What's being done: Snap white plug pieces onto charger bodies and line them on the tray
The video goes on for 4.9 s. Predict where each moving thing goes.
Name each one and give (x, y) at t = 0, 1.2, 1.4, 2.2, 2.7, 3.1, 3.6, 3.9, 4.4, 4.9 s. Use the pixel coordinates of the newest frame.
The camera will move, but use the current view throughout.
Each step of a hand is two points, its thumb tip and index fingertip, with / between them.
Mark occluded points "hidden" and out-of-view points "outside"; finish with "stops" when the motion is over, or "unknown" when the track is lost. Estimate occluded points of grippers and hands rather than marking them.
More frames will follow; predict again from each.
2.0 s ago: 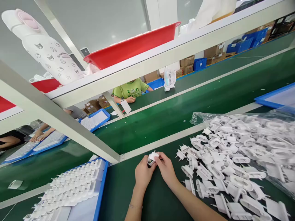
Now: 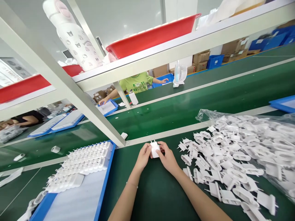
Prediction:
white charger body: (155, 152) (80, 182) (76, 184) (82, 179) stops
white two-pin plug piece: (154, 144) (76, 179) (74, 181) (79, 178) stops
white charger body: (124, 136) (124, 136) (124, 136) (154, 147) (151, 159) (149, 158) (148, 159) (147, 160) (148, 158) (151, 164)
white two-pin plug piece: hidden hidden hidden hidden (165, 144) (158, 147) (149, 153) (149, 154) (150, 154) (152, 157)
left hand: (152, 145)/(154, 149) (85, 175)/(80, 171) (89, 167)/(83, 164) (158, 147)/(155, 140) (160, 158)/(154, 147) (160, 159)/(155, 145) (156, 158)/(153, 145) (155, 157)/(153, 146) (155, 158)/(154, 149) (154, 159)/(155, 152)
right hand: (158, 150)/(157, 143) (144, 176)/(139, 167) (144, 177)/(139, 167) (185, 146)/(174, 142) (169, 140)/(169, 141) (163, 143)/(166, 142) (156, 150)/(153, 149) (156, 151)/(153, 151) (157, 152)/(155, 152) (159, 158)/(156, 155)

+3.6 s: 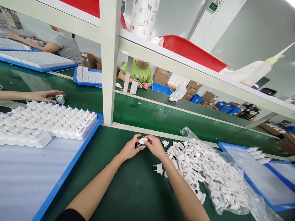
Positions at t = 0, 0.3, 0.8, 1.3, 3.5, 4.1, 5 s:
white charger body: (141, 145) (141, 145) (141, 145) (143, 149) (57, 139) stops
white two-pin plug piece: (143, 141) (142, 142) (142, 142) (143, 144) (55, 134) stops
white two-pin plug piece: hidden hidden hidden hidden (153, 127) (139, 139) (134, 141)
left hand: (141, 148)/(142, 136) (141, 147)/(142, 137) (142, 147)/(143, 140) (141, 148)/(143, 143) (157, 127)/(157, 126) (127, 132)/(127, 142) (114, 130)/(129, 127)
right hand: (146, 141)/(143, 139) (145, 142)/(142, 141) (144, 143)/(142, 143) (145, 149)/(143, 146) unknown

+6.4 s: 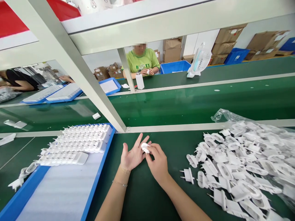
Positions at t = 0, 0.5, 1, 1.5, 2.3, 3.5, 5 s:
white charger body: (77, 126) (77, 126) (77, 126) (133, 117) (149, 143) (147, 151) (130, 154)
white two-pin plug piece: (145, 148) (147, 146) (147, 146) (159, 136) (156, 136) (150, 145) (130, 145)
left hand: (125, 141)/(143, 134) (126, 141)/(144, 134) (125, 141)/(144, 134) (140, 125)/(136, 115) (152, 149)/(147, 137) (151, 151)/(148, 148) (127, 155)/(128, 151)
right hand: (151, 152)/(146, 148) (150, 150)/(147, 149) (150, 149)/(148, 147) (160, 138)/(160, 136) (158, 139)/(157, 137) (152, 147)/(149, 146) (152, 151)/(150, 146)

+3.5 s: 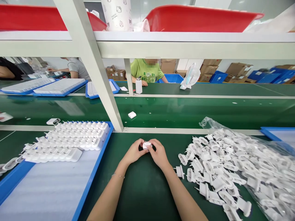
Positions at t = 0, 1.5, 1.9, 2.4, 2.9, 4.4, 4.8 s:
white charger body: (146, 147) (129, 150) (77, 158) (81, 155) stops
white two-pin plug piece: (147, 144) (129, 142) (74, 154) (78, 152) stops
white charger body: (132, 115) (132, 115) (132, 115) (132, 115) (170, 114) (146, 149) (145, 151)
left hand: (148, 150)/(146, 146) (128, 150)/(128, 148) (81, 159)/(72, 164) (132, 132)/(127, 126) (167, 117)/(165, 109) (149, 152)/(147, 149) (148, 153)/(147, 149)
right hand: (149, 146)/(147, 145) (150, 149)/(147, 144) (146, 150)/(142, 151) (145, 151)/(143, 150) (146, 151)/(144, 151) (152, 146)/(149, 143) (150, 148)/(147, 145)

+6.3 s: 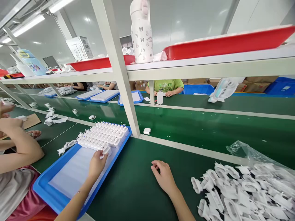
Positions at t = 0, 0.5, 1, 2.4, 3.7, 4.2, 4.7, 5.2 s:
white charger body: (147, 131) (147, 131) (155, 131) (164, 163) (155, 165) (108, 154) stops
white two-pin plug piece: hidden hidden hidden (163, 158) (154, 159) (107, 151) stops
left hand: (107, 153)/(103, 152) (111, 150)/(105, 157) (162, 135)/(161, 129) (160, 166)/(159, 163) (150, 166)/(152, 161) (111, 157)/(105, 158) (115, 153)/(108, 154) (113, 153)/(105, 158)
right hand: (153, 164)/(151, 163) (154, 166)/(151, 166) (157, 161)/(157, 155) (165, 161)/(164, 160) (159, 164)/(157, 160) (157, 165)/(153, 170) (159, 164)/(154, 169) (160, 163)/(155, 168)

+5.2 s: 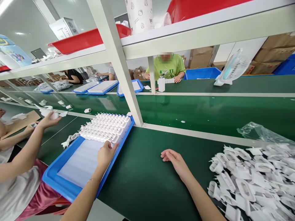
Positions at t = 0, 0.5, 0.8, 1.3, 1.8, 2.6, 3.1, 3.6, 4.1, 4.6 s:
white charger body: (130, 114) (130, 114) (130, 114) (130, 114) (130, 114) (156, 117) (168, 138) (165, 142) (159, 144) (164, 142)
white two-pin plug piece: hidden hidden hidden hidden hidden hidden hidden hidden (178, 138) (185, 134)
left hand: (116, 143)/(109, 149) (163, 157)/(155, 163) (166, 141)/(165, 146) (165, 142)/(165, 147) (165, 128)/(163, 119) (157, 121)/(157, 117) (170, 141)/(169, 133) (168, 145)/(168, 141) (174, 144)/(177, 136) (169, 147)/(171, 137)
right hand: (166, 150)/(161, 155) (168, 150)/(163, 155) (171, 150)/(167, 151) (168, 152)/(166, 150) (168, 152)/(167, 149) (163, 149)/(162, 147) (198, 142)/(196, 143) (228, 152)/(221, 151) (183, 139)/(185, 139) (185, 135)/(187, 132)

